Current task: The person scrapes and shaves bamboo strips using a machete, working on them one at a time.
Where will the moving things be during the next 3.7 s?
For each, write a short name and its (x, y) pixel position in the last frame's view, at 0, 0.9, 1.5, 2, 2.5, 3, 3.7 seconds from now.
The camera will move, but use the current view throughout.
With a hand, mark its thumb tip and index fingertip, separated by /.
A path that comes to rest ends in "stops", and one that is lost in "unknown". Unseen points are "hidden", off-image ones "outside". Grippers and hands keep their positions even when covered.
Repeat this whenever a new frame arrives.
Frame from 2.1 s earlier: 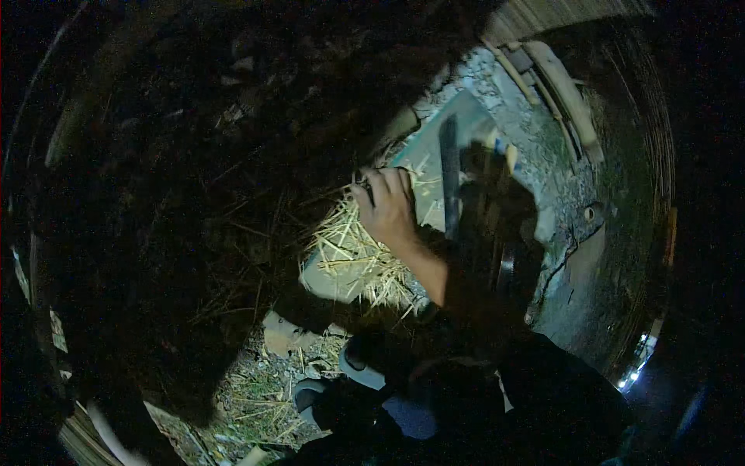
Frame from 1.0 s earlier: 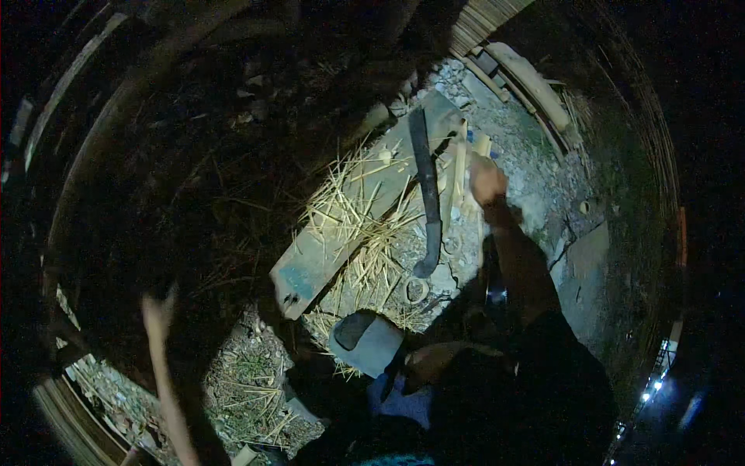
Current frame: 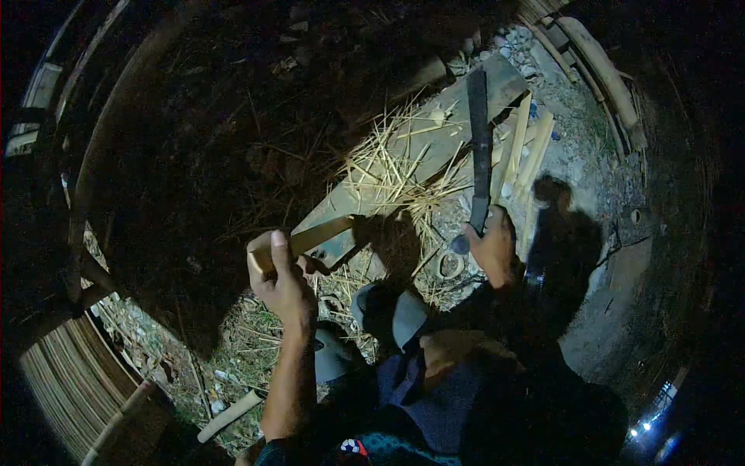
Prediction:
machete: (481, 163) (336, 220) (355, 210) (352, 212) (367, 215) (305, 271) (334, 245)
bamboo strip: (305, 241) (305, 239) (323, 238) (324, 239) (326, 240) (311, 246) (318, 248)
left hand: (277, 235)/(280, 239) (267, 267)/(264, 270) (283, 273)/(282, 273) (289, 277)/(278, 276) (280, 281)/(273, 274) (278, 297)/(270, 297) (308, 294)/(271, 288)
right hand: (473, 225)/(495, 208) (397, 276)/(399, 249) (406, 256)/(406, 237) (401, 234)/(401, 230) (398, 236)/(412, 234) (375, 289)/(385, 269) (389, 273)/(404, 255)

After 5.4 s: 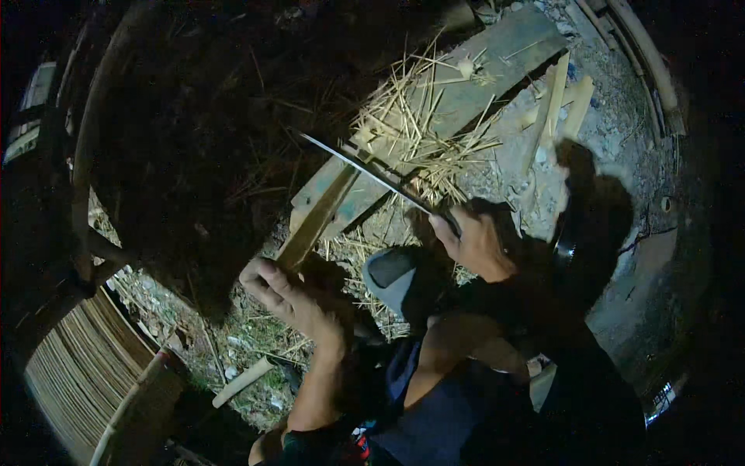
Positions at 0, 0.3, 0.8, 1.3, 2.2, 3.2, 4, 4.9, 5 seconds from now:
machete: (384, 178) (391, 178) (393, 173) (330, 264) (412, 177) (446, 140) (364, 169) (332, 240) (351, 189)
bamboo strip: (320, 214) (321, 214) (327, 207) (325, 212) (316, 208) (323, 194) (325, 163) (335, 207) (333, 206)
left hand: (255, 265)/(272, 251) (266, 252)/(273, 252) (279, 260)/(265, 262) (282, 276)/(266, 271) (263, 260)/(253, 258) (320, 194)/(307, 161) (267, 208)/(262, 199) (292, 267)/(290, 257) (288, 264)/(288, 255)
right hand: (434, 220)/(452, 220) (437, 220)/(456, 222) (449, 223)/(466, 226) (427, 290)/(447, 267) (471, 230)/(487, 234) (463, 252)/(465, 240) (423, 238)/(430, 229) (421, 259)/(436, 239) (424, 242)/(441, 224)

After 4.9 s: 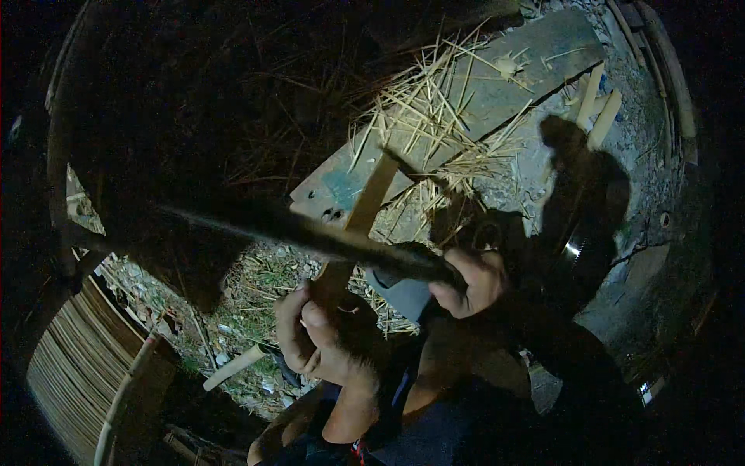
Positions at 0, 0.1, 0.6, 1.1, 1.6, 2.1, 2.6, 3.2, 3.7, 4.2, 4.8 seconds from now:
machete: (338, 242) (362, 188) (394, 178) (331, 245) (389, 180) (408, 168) (409, 177) (409, 177) (413, 169) (432, 168) (318, 226)
bamboo strip: (359, 227) (357, 227) (355, 239) (337, 215) (319, 221) (288, 225) hidden hidden hidden hidden hidden
bamboo strip: (570, 126) (570, 126) (570, 126) (570, 126) (570, 126) (570, 126) (570, 126) (491, 149) (274, 246) (218, 300) (331, 250)
left hand: (310, 303)/(303, 283) (307, 301)/(301, 281) (324, 305)/(316, 299) (265, 307)/(261, 285) (254, 298)/(258, 278) (213, 306)/(211, 293) (219, 238)/(185, 242) (438, 279)/(412, 223) (281, 292)/(265, 260) (173, 343)/(206, 330) (277, 334)/(312, 311)
right hand: (436, 272)/(452, 250) (441, 255)/(460, 237) (467, 230)/(472, 219) (423, 277)/(446, 249) (447, 235)/(463, 230) (465, 225)/(478, 213) (571, 119)/(578, 119) (498, 188)/(493, 174) (461, 217)/(477, 186) (484, 231)/(491, 202) (427, 251)/(437, 232)

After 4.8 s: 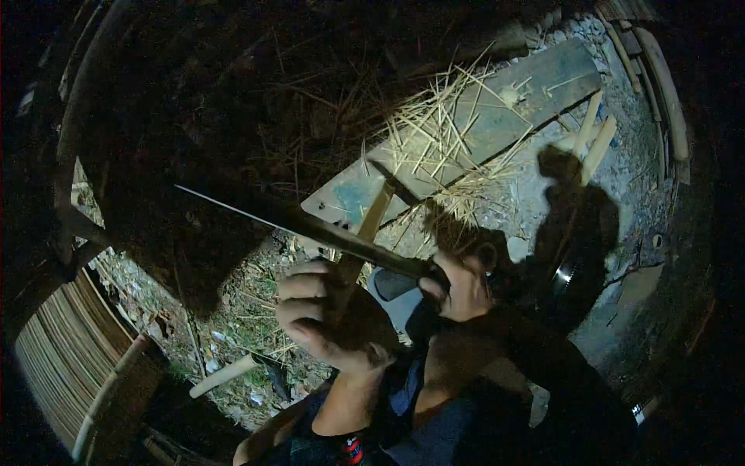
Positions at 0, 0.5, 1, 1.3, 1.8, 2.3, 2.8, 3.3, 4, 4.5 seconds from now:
machete: (326, 235) (384, 187) (331, 230) (358, 217) (380, 186) (394, 173) (436, 150) (451, 149) (328, 234) (345, 269)
bamboo strip: (363, 242) (402, 235) (365, 258) (379, 255) (366, 251) (365, 251) (338, 221) (297, 203) (370, 232) (402, 230)
left hand: (297, 325)/(330, 307) (336, 317)/(354, 311) (296, 325)/(323, 316) (291, 329)/(322, 323) (273, 340)/(299, 334) (272, 321)/(299, 312) (282, 242)/(268, 236) (323, 213)/(296, 176) (285, 285)/(270, 245) (317, 309)/(277, 299)
right hand: (431, 265)/(442, 247) (450, 228)/(450, 220) (420, 241)/(442, 238) (428, 248)/(445, 245) (429, 231)/(447, 231) (436, 217)/(432, 233) (466, 200)/(464, 232) (475, 204)/(472, 229) (428, 281)/(448, 259) (454, 320)/(458, 292)

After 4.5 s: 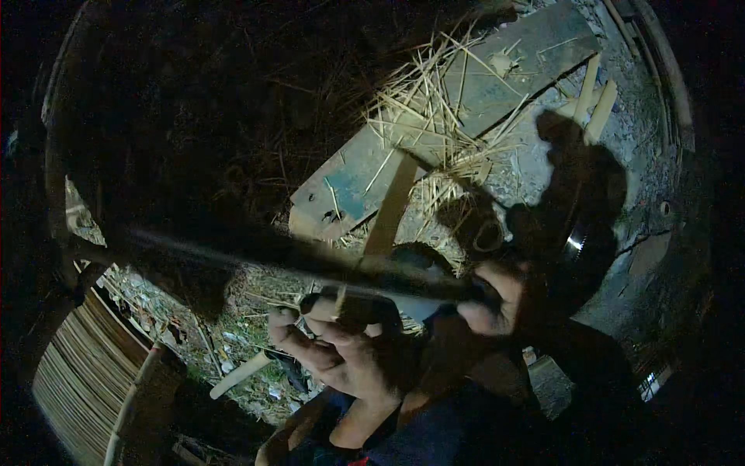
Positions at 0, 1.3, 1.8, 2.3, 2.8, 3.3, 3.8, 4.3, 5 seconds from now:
machete: (338, 268) (414, 179) (357, 300) (405, 221) (452, 184) (353, 259) (375, 243) (429, 173) (435, 186)
bamboo strip: (384, 227) (351, 235) (371, 235) (351, 245) (358, 233) (351, 210) (347, 209) (308, 221) (201, 147)
left hand: (306, 317)/(267, 310) (296, 309)/(284, 299) (315, 333)/(306, 320) (327, 323)/(307, 320) (316, 320)/(290, 296) (275, 288)/(266, 295) (264, 285)/(257, 293) (213, 294)/(218, 297) (212, 228)/(207, 221)
right hand: (453, 316)/(457, 285) (471, 230)/(482, 225) (471, 323)/(478, 300) (500, 269)/(512, 268) (508, 239)/(517, 237) (452, 292)/(466, 269) (466, 264)/(485, 254) (488, 228)/(505, 227) (569, 128)/(583, 121)

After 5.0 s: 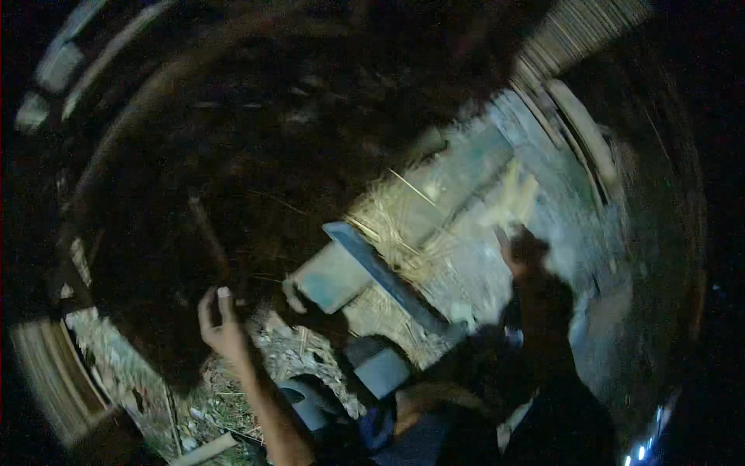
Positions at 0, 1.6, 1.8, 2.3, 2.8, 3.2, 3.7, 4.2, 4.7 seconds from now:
machete: (390, 280) (403, 272) (366, 275) (355, 277) (363, 271) (351, 277) (353, 283) (308, 303) (341, 282)
bamboo strip: (508, 196) (309, 292) (331, 301) (333, 317) (340, 320) (329, 317) (323, 320) (326, 336) (332, 336)
left hand: (226, 289)/(219, 285) (249, 326)/(265, 319) (298, 327)/(311, 321) (320, 333)/(326, 323) (338, 338)/(339, 331) (308, 339)/(311, 336) (306, 336)/(310, 337) (305, 339)/(299, 342) (301, 343)/(312, 344)
right hand: (500, 229)/(512, 221) (432, 318)/(437, 304) (407, 327)/(418, 314) (396, 313)/(395, 301) (403, 292)/(395, 292) (382, 297)/(393, 301) (395, 298)/(400, 292) (394, 327)/(382, 306) (392, 303)/(395, 300)

